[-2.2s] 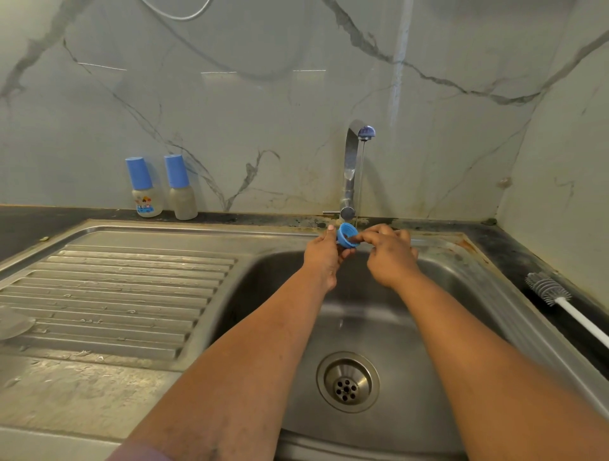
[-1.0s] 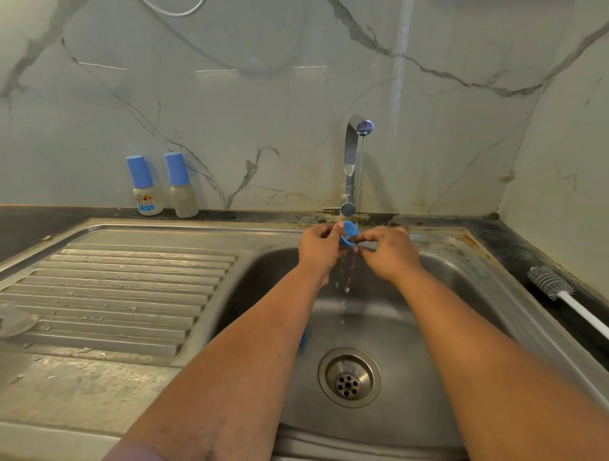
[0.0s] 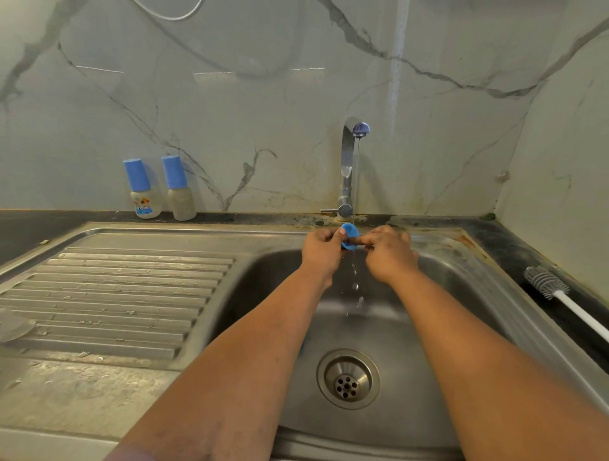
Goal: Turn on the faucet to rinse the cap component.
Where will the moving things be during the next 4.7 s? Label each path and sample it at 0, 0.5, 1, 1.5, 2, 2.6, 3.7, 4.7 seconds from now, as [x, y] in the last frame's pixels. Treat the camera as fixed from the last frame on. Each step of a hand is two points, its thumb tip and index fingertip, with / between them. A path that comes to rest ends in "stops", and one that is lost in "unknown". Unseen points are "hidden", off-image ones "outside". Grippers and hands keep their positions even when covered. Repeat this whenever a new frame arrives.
left hand: [341, 230]/[350, 235] [341, 241]/[350, 246] [353, 250]/[358, 246] [338, 235]/[337, 226] [343, 236]/[340, 233] [344, 224]/[347, 235] [345, 234]/[349, 237] [342, 237]/[355, 241]
right hand: [370, 248]/[347, 235] [358, 241]/[359, 227] [349, 255]/[358, 226] [355, 237]/[352, 236] [368, 254]/[356, 232] [348, 242]/[355, 224] [366, 248]/[359, 221] [370, 250]/[350, 225]

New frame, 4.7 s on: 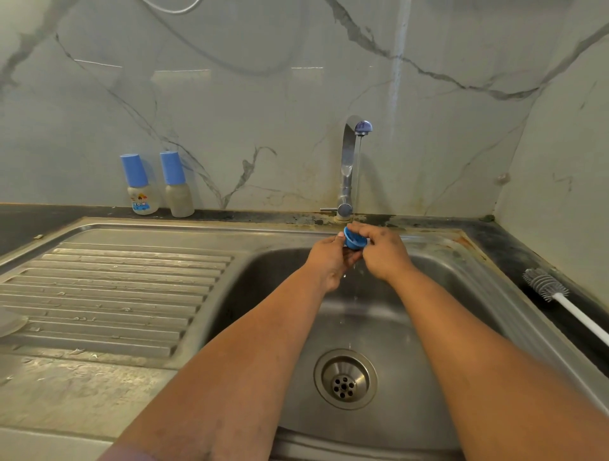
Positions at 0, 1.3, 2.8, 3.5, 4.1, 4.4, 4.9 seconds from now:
blue bottle collar ring: [355, 239] [349, 235] [357, 234] [356, 231] [349, 235] [351, 230] [351, 265]
left hand: [341, 236]/[354, 240] [346, 236]/[343, 231] [355, 234]/[357, 232] [338, 232]/[345, 233] [339, 233]/[346, 232] [328, 244]/[342, 250] [343, 261]/[350, 262]
right hand: [370, 249]/[350, 224] [355, 242]/[359, 220] [358, 248]/[356, 222] [352, 231]/[362, 219] [353, 243]/[355, 232] [352, 239]/[352, 229] [355, 264]/[355, 250]

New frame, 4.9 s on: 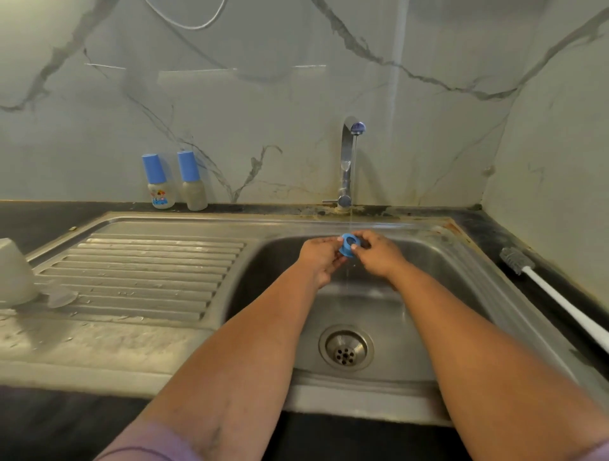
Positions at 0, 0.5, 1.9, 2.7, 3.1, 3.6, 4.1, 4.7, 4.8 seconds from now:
blue bottle collar ring: [350, 245] [350, 269] [100, 299] [106, 295] stops
blue dome bottle cap: hidden [295, 310] [295, 310] [295, 310] [294, 308] [345, 234] [351, 221] [346, 218] [339, 213]
left hand: [343, 242]/[349, 242] [317, 275]/[315, 268] [15, 293]/[18, 282] [252, 270]/[256, 263] [264, 248]/[263, 246] [296, 257]/[296, 256] [344, 222]/[334, 219] [338, 215]/[339, 214] [333, 212]/[334, 212]
right hand: [353, 244]/[353, 233] [346, 274]/[348, 251] [94, 306]/[103, 284] [311, 277]/[309, 276] [307, 303]/[302, 297] [346, 234]/[348, 244] [359, 210]/[359, 219] [368, 216]/[356, 207] [361, 216]/[348, 204]

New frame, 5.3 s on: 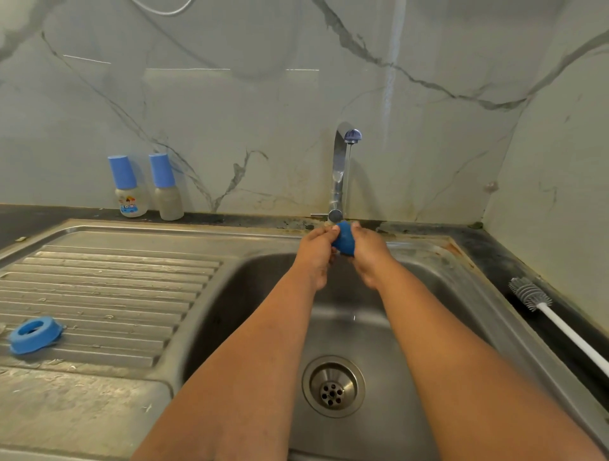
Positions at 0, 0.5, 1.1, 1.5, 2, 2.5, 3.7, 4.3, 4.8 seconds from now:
blue dome bottle cap: [344, 238] [337, 232] [337, 237] [333, 241] [336, 238] [340, 237] [339, 241] [331, 245] [337, 235]
left hand: [338, 227]/[345, 230] [325, 229]/[335, 227] [337, 228]/[343, 233] [343, 237]/[327, 243] [340, 241]/[334, 227] [330, 235]/[335, 239] [330, 241]/[334, 234] [320, 237]/[328, 243] [314, 265]/[318, 263]
right hand: [351, 222]/[342, 230] [344, 224]/[340, 221] [344, 228]/[350, 223] [356, 219]/[353, 235] [361, 253]/[345, 233] [355, 263]/[335, 242] [338, 241]/[343, 238] [335, 245]/[330, 246] [341, 243]/[339, 239]

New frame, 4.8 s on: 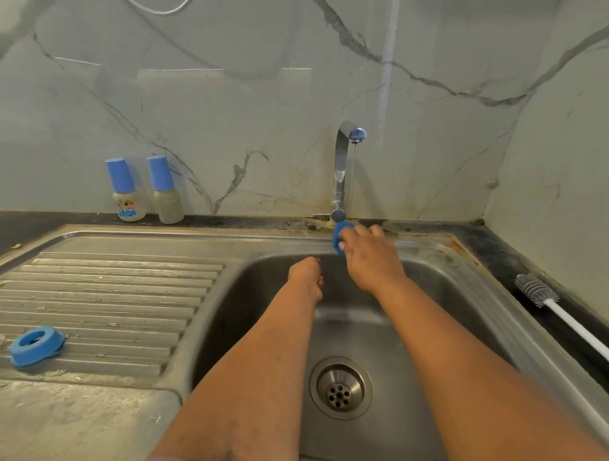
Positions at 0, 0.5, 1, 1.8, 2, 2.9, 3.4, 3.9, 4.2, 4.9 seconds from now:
blue dome bottle cap: [343, 237] [338, 251] [341, 247] [343, 242] [342, 237] [340, 249] [338, 254] [345, 247] [341, 249] [347, 258]
chrome faucet lever: [322, 215] [322, 215] [322, 215] [322, 215] [322, 215] [322, 215] [322, 215] [322, 215] [322, 215] [336, 202]
left hand: [317, 267]/[321, 265] [331, 247]/[340, 251] [334, 245]/[333, 244] [319, 262]/[331, 268] [319, 263]/[327, 265] [328, 248]/[342, 249] [319, 248]/[336, 261] [337, 236]/[344, 245] [335, 229]/[336, 243] [348, 253]/[339, 254]
right hand: [345, 244]/[343, 241] [343, 243]/[341, 241] [354, 265]/[340, 243] [344, 245]/[343, 242] [345, 248]/[343, 249] [343, 249]/[343, 239] [341, 253]/[335, 246] [361, 242]/[359, 234] [338, 260]/[338, 232] [365, 204]/[346, 196]

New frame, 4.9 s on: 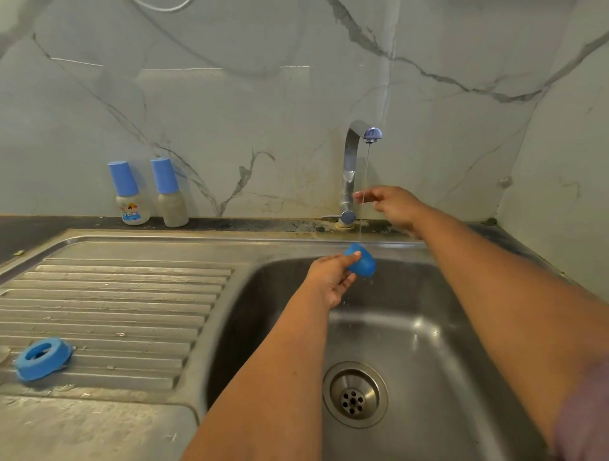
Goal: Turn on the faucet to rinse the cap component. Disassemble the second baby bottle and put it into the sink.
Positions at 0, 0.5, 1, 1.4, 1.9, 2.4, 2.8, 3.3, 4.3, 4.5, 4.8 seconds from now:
blue dome bottle cap: [361, 260] [350, 268] [370, 279] [416, 302] [396, 363] [191, 336] [119, 352] stops
plain baby bottle with blue cap: [169, 193] [169, 193] [169, 193] [169, 193] [169, 193] [169, 193] [169, 193] [169, 193] [169, 193] [173, 195] [229, 200]
left hand: [361, 255]/[352, 256] [351, 264]/[338, 260] [337, 282]/[329, 303] [325, 354]/[298, 327] [318, 348]/[321, 332] [65, 345]/[63, 335] outside [13, 351]/[10, 329] [132, 193]/[118, 180] [115, 208]/[116, 190] [159, 226]/[144, 196]
right hand: [378, 204]/[358, 197] [363, 225]/[344, 201] [368, 272]/[376, 259] [411, 310]/[420, 289] [387, 340]/[401, 340] [177, 349]/[183, 312] [101, 379]/[113, 324] [65, 378]/[122, 287] [158, 173]/[148, 142] [156, 184]/[157, 163] [234, 172]/[250, 167]

